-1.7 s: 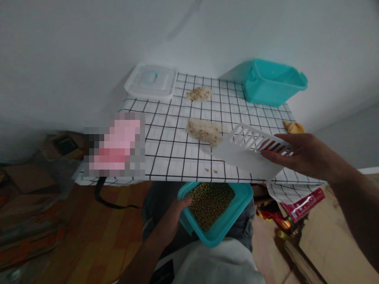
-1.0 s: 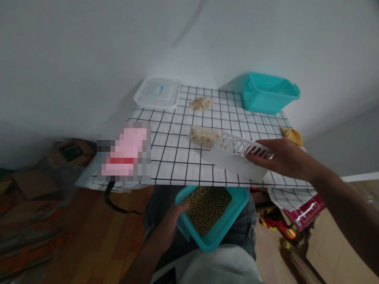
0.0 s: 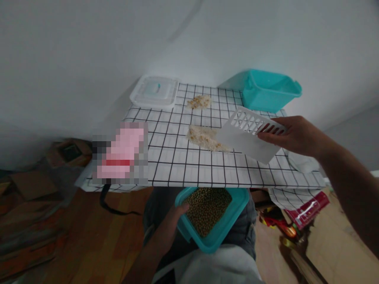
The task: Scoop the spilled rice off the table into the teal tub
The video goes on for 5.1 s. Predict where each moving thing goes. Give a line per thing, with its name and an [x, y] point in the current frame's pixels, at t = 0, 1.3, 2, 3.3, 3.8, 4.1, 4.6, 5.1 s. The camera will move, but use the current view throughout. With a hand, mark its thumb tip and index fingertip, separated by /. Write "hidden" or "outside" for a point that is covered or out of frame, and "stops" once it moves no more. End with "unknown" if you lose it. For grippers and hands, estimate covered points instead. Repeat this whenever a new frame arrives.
white slotted plastic scraper: [250, 135] [252, 152] [242, 160] [233, 134] [223, 141] [214, 148] [189, 170] [173, 178]
teal tub of beans: [211, 215] [213, 215] [214, 216] hidden [194, 214] [182, 211] [179, 210] [178, 209]
left hand: [186, 209]/[192, 202] [189, 204]/[197, 199] [192, 204]/[199, 199] unknown
right hand: [260, 136]/[260, 132] [263, 154]/[259, 148] [255, 162]/[251, 157] [243, 134]/[243, 131] [234, 143]/[236, 140] [225, 150]/[225, 146] [203, 173]/[204, 171] [192, 177]/[189, 177]

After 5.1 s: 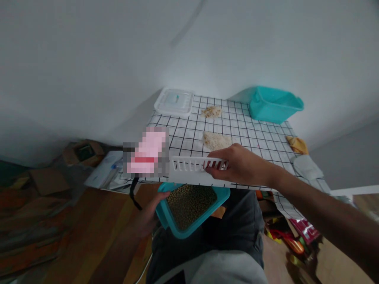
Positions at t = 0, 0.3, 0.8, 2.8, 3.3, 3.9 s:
white slotted plastic scraper: [197, 171] [226, 137] [222, 132] [218, 135] [213, 137] [214, 141]
teal tub of beans: [192, 206] [192, 206] [197, 208] [201, 209] [197, 207] [195, 205]
pile of spilled rice: [217, 140] [217, 140] [215, 148] [214, 150] [212, 151] [211, 137]
left hand: [170, 191]/[177, 193] [171, 191]/[179, 192] [175, 194]/[182, 196] [178, 195]/[186, 196] [176, 192]/[184, 192] [174, 191]/[182, 192]
right hand: [213, 171]/[210, 172] [235, 138]/[237, 138] [230, 128]/[231, 129] [225, 133]/[227, 133] [221, 137]/[221, 135] [223, 141]/[223, 139]

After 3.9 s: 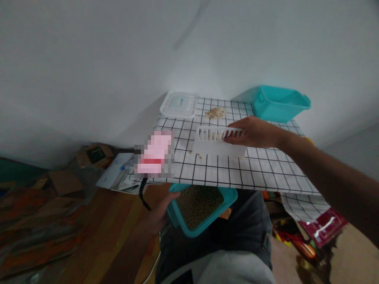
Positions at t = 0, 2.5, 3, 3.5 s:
white slotted plastic scraper: [219, 142] [229, 143] [232, 147] [233, 152]
teal tub of beans: [201, 206] hidden [208, 206] [209, 206]
pile of spilled rice: [216, 138] [210, 147] [211, 148] [224, 143]
right hand: [227, 142]/[227, 140] [237, 142]/[243, 142] [242, 146]/[246, 146] [244, 151]/[247, 152]

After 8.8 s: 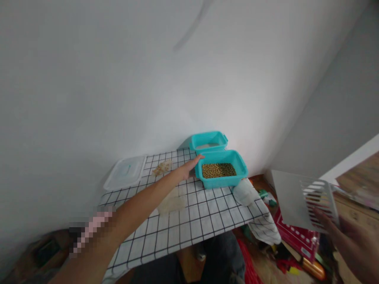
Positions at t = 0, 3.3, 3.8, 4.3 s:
white slotted plastic scraper: hidden hidden [247, 227] [185, 153]
teal tub for rice: [208, 143] [208, 143] [193, 143] [127, 178]
left hand: [206, 157]/[207, 163] [194, 146]/[195, 148] [185, 141]/[186, 143] [146, 171]/[145, 166]

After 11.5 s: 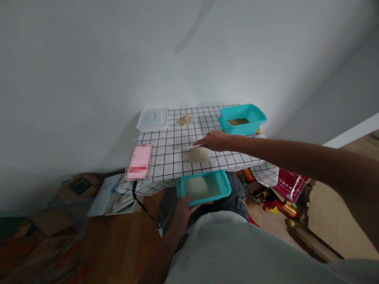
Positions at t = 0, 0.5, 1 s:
right hand: [201, 146]/[194, 144] [201, 151]/[197, 149] [199, 153]/[201, 152]

